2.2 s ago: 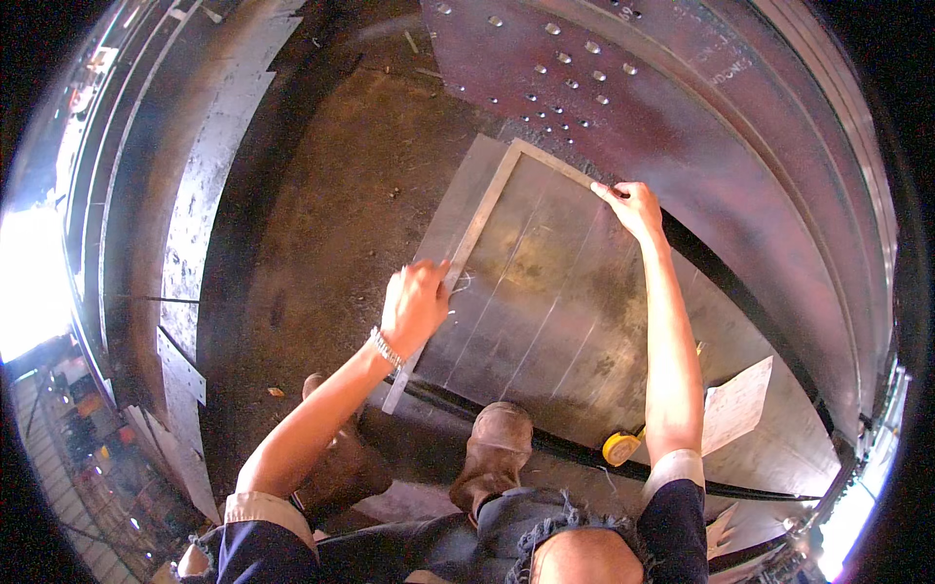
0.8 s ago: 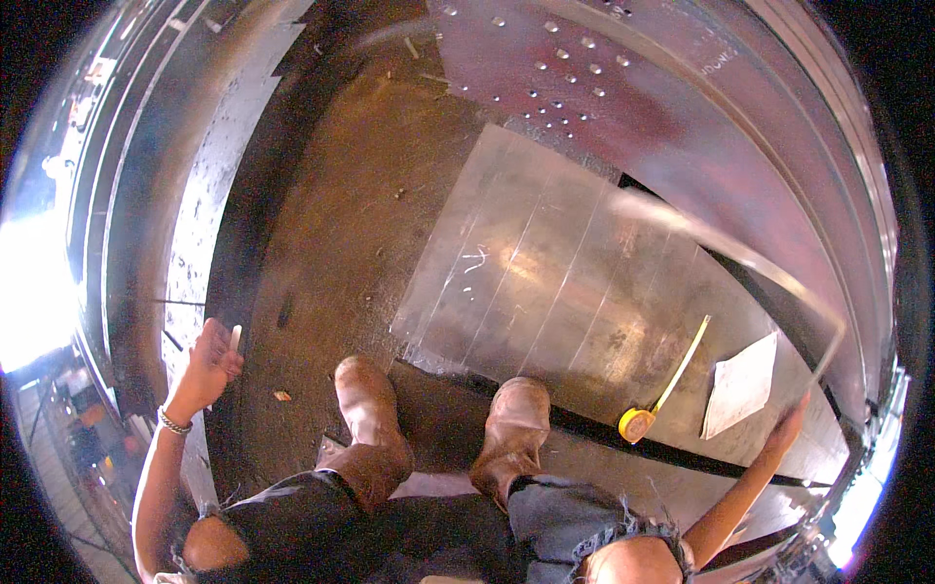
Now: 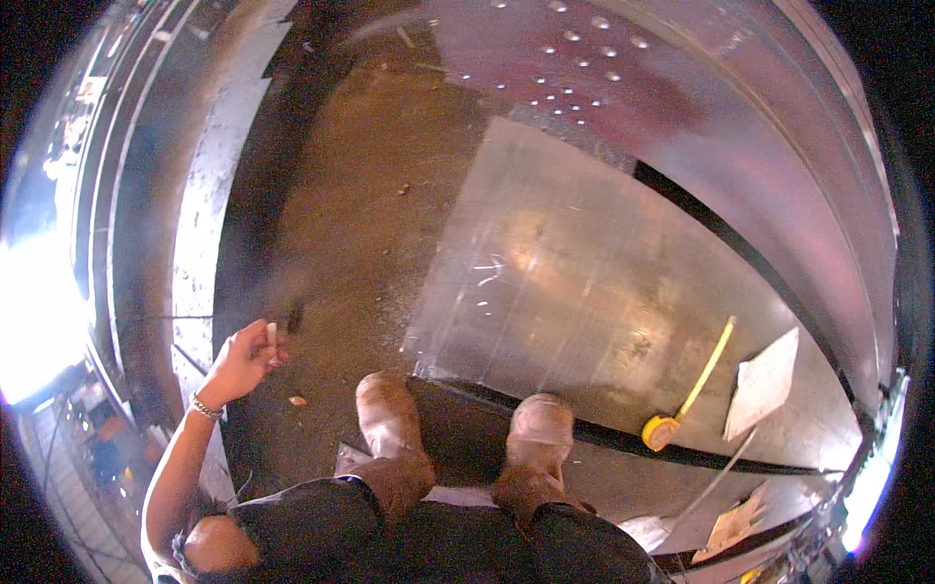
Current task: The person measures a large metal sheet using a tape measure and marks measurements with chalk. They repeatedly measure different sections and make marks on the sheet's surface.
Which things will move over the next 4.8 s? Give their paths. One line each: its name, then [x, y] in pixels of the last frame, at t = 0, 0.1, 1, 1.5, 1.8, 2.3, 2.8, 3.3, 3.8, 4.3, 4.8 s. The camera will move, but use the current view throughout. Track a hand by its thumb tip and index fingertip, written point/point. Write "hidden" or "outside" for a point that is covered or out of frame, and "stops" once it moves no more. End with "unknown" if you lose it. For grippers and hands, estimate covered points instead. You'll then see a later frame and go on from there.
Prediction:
yellow tape measure: [660, 432] [660, 432] [649, 416] [588, 317] [600, 327] [605, 320] [609, 312] [573, 273] [578, 279] [576, 280] [588, 297]
small white chalk stick: [272, 336] [269, 335] [343, 258] [392, 214] [416, 230] [434, 208] [425, 205] [394, 198] [354, 244] [364, 246] [356, 261]
left hand: [275, 345]/[275, 343] [275, 345]/[276, 339] [351, 235]/[335, 248] [409, 236]/[404, 222] [430, 247]/[422, 237] [453, 227]/[440, 216] [441, 228]/[437, 221] [414, 216]/[401, 213] [374, 256]/[362, 254] [381, 255]/[366, 256] [379, 263]/[360, 269]
right hand: [647, 533]/[661, 535] [644, 536]/[658, 537] [636, 417]/[659, 394] [574, 322]/[580, 292] [591, 323]/[598, 296] [589, 326]/[594, 289] [596, 314]/[599, 278] [579, 307]/[583, 272] [569, 301]/[574, 267] [569, 303]/[575, 269] [577, 302]/[592, 272]

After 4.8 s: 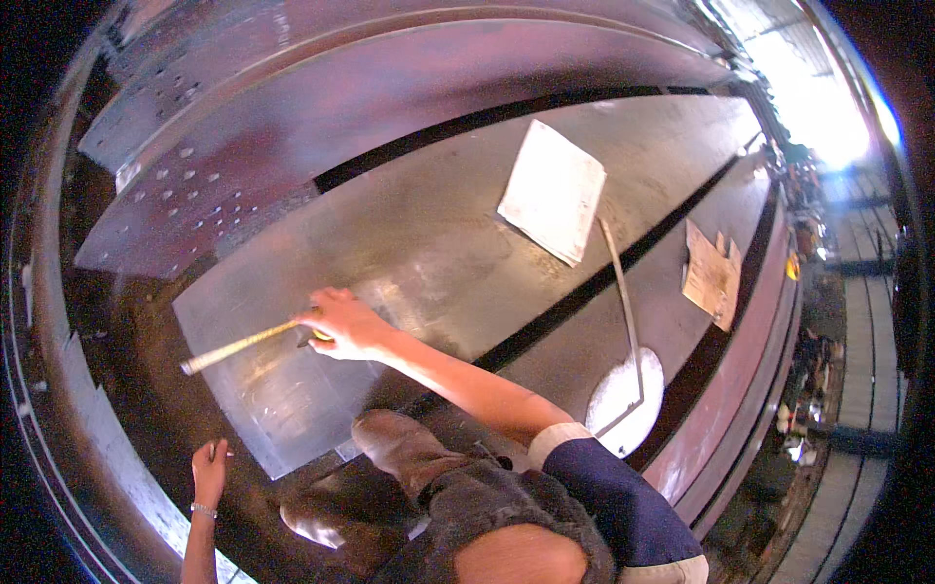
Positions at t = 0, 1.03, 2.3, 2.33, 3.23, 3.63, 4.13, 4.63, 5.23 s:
metal L-shaped square ruler: [627, 307] [627, 307] [635, 304] [636, 301] [555, 158] [564, 134] [549, 128] [537, 115] [528, 116]
yellow tape measure: [317, 331] [272, 450] [204, 375] [198, 367] [217, 384] [278, 477] [448, 530] [499, 471] [504, 394]
left hand: [222, 441]/[220, 453] [239, 462]/[257, 429] [187, 331]/[209, 345] [180, 325]/[201, 341] [186, 349]/[210, 355] [228, 472]/[252, 458] [390, 535]/[417, 518] [464, 480]/[477, 465] [470, 397]/[485, 387]
right hand: [315, 343]/[299, 317] [253, 451]/[256, 445] [635, 304]/[652, 297] [628, 307]/[645, 298] [574, 166]/[568, 155] [575, 146]/[577, 140] [568, 144]/[569, 134] [550, 140]/[558, 120] [552, 140]/[554, 128]

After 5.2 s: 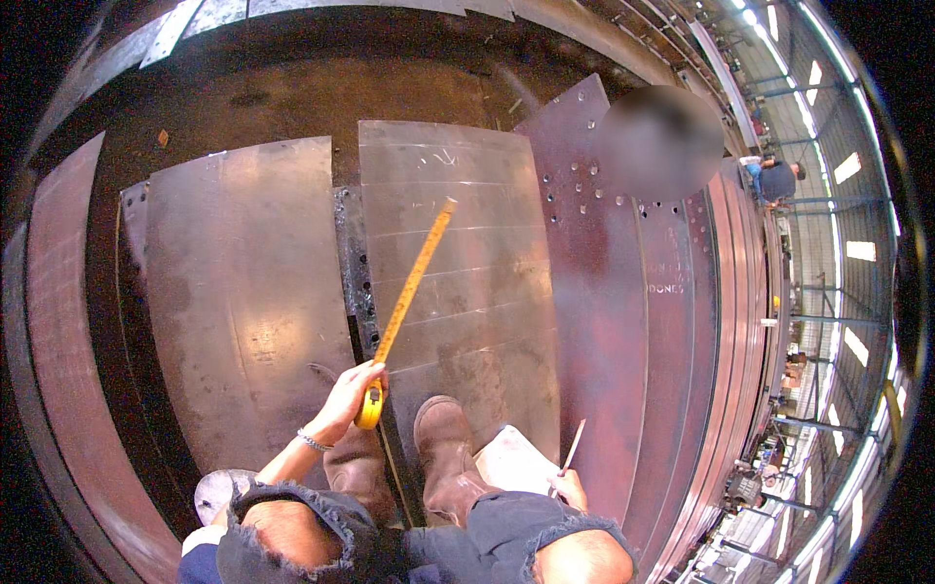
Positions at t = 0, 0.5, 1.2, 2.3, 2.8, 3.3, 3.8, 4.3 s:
metal L-shaped square ruler: [570, 457] [712, 435] [467, 289] [559, 405] [540, 426] stops
yellow tape measure: [370, 403] [401, 404] [310, 371] [217, 350] [218, 352] [281, 379] [422, 410] [399, 420]
white paper drawing sheets: [517, 464] [541, 398] [375, 344] [276, 315] [278, 308] [281, 315] stops
left hand: [378, 367]/[381, 385] [428, 383]/[425, 382] [307, 334]/[310, 336] [221, 323]/[217, 327] [220, 321]/[214, 322] [318, 378]/[295, 335] [440, 419]/[428, 402] [439, 428]/[409, 415]
right hand: [544, 478]/[553, 480] [647, 418]/[651, 405] [435, 341]/[451, 340] [557, 416]/[556, 430] [535, 444]/[539, 457] [573, 394]/[569, 397] [545, 354]/[535, 343] [546, 317]/[546, 320]

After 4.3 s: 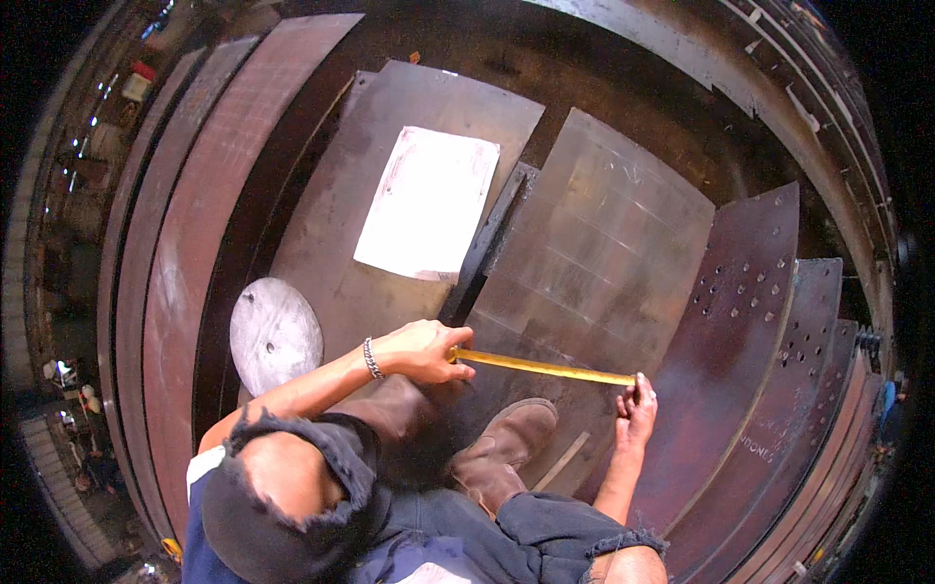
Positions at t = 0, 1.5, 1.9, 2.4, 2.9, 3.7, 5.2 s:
yellow tape measure: [453, 353] [458, 354] [457, 352] [467, 370] [411, 346] [461, 336] [460, 315]
left hand: [475, 376]/[463, 350] [462, 344]/[450, 340] [453, 344]/[446, 338] [467, 361]/[453, 324] [413, 359]/[414, 340] [456, 331]/[455, 324] [460, 314]/[451, 307]
right hand: [642, 378]/[641, 380] [645, 407]/[639, 413] [647, 406]/[642, 413] [646, 407]/[640, 415] [647, 408]/[642, 415] [647, 410]/[642, 417] [642, 401]/[640, 402]

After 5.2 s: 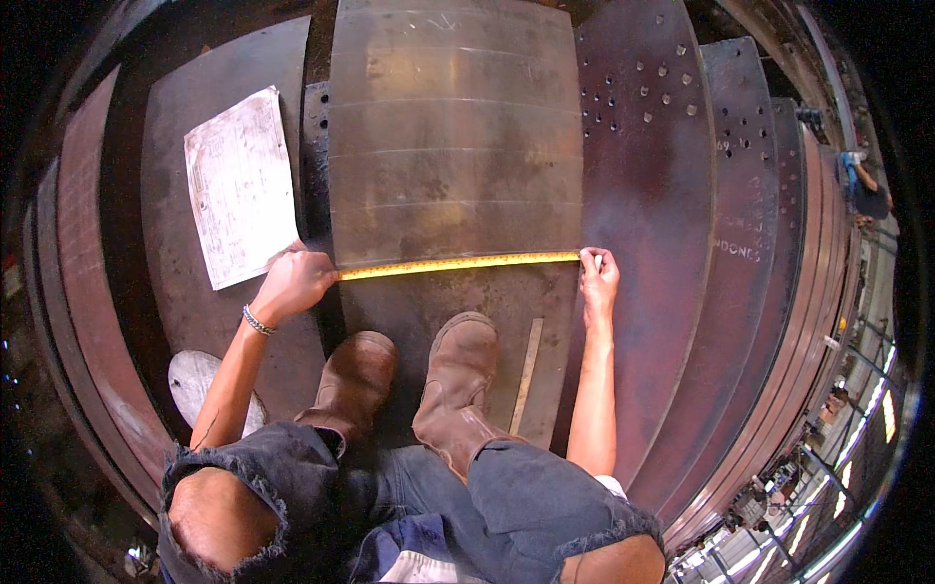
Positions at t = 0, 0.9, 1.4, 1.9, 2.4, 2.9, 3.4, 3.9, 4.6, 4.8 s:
right hand: [584, 252]/[584, 254] [585, 249]/[584, 254] [586, 251]/[585, 258] [591, 250]/[590, 256] [606, 257]/[605, 254] [461, 302]/[455, 301] [439, 304]/[440, 301] stops

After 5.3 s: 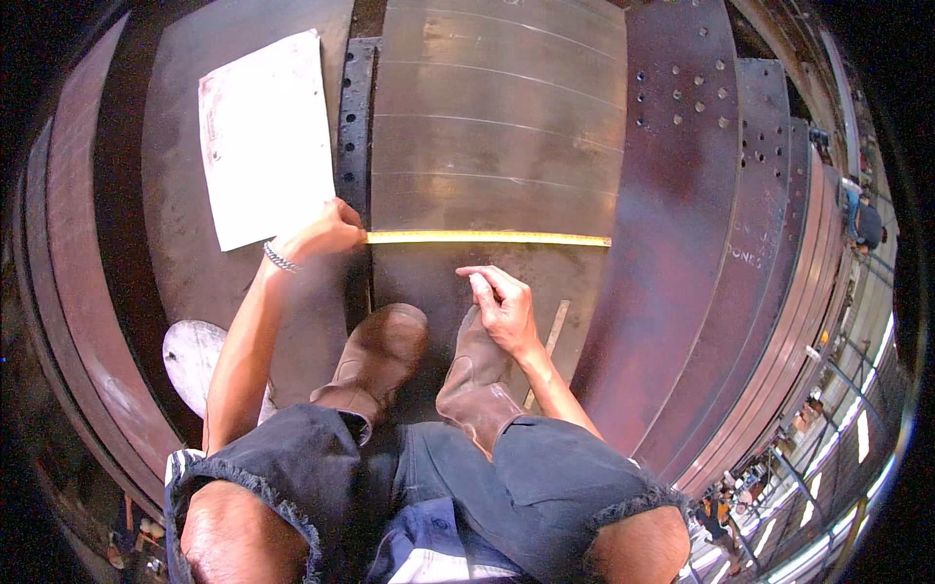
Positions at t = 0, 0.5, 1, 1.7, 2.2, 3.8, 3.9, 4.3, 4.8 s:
small white chalk stick: [509, 258] [534, 235] [520, 212] [516, 228] [514, 228] [515, 234] [514, 235] [513, 229] hidden
right hand: [472, 279]/[470, 274] [545, 223]/[537, 232] [523, 200]/[524, 209] [518, 208]/[522, 214] [516, 210]/[519, 215] [515, 217]/[519, 222] [516, 217]/[519, 222] [512, 212]/[517, 215] [513, 200]/[520, 197]

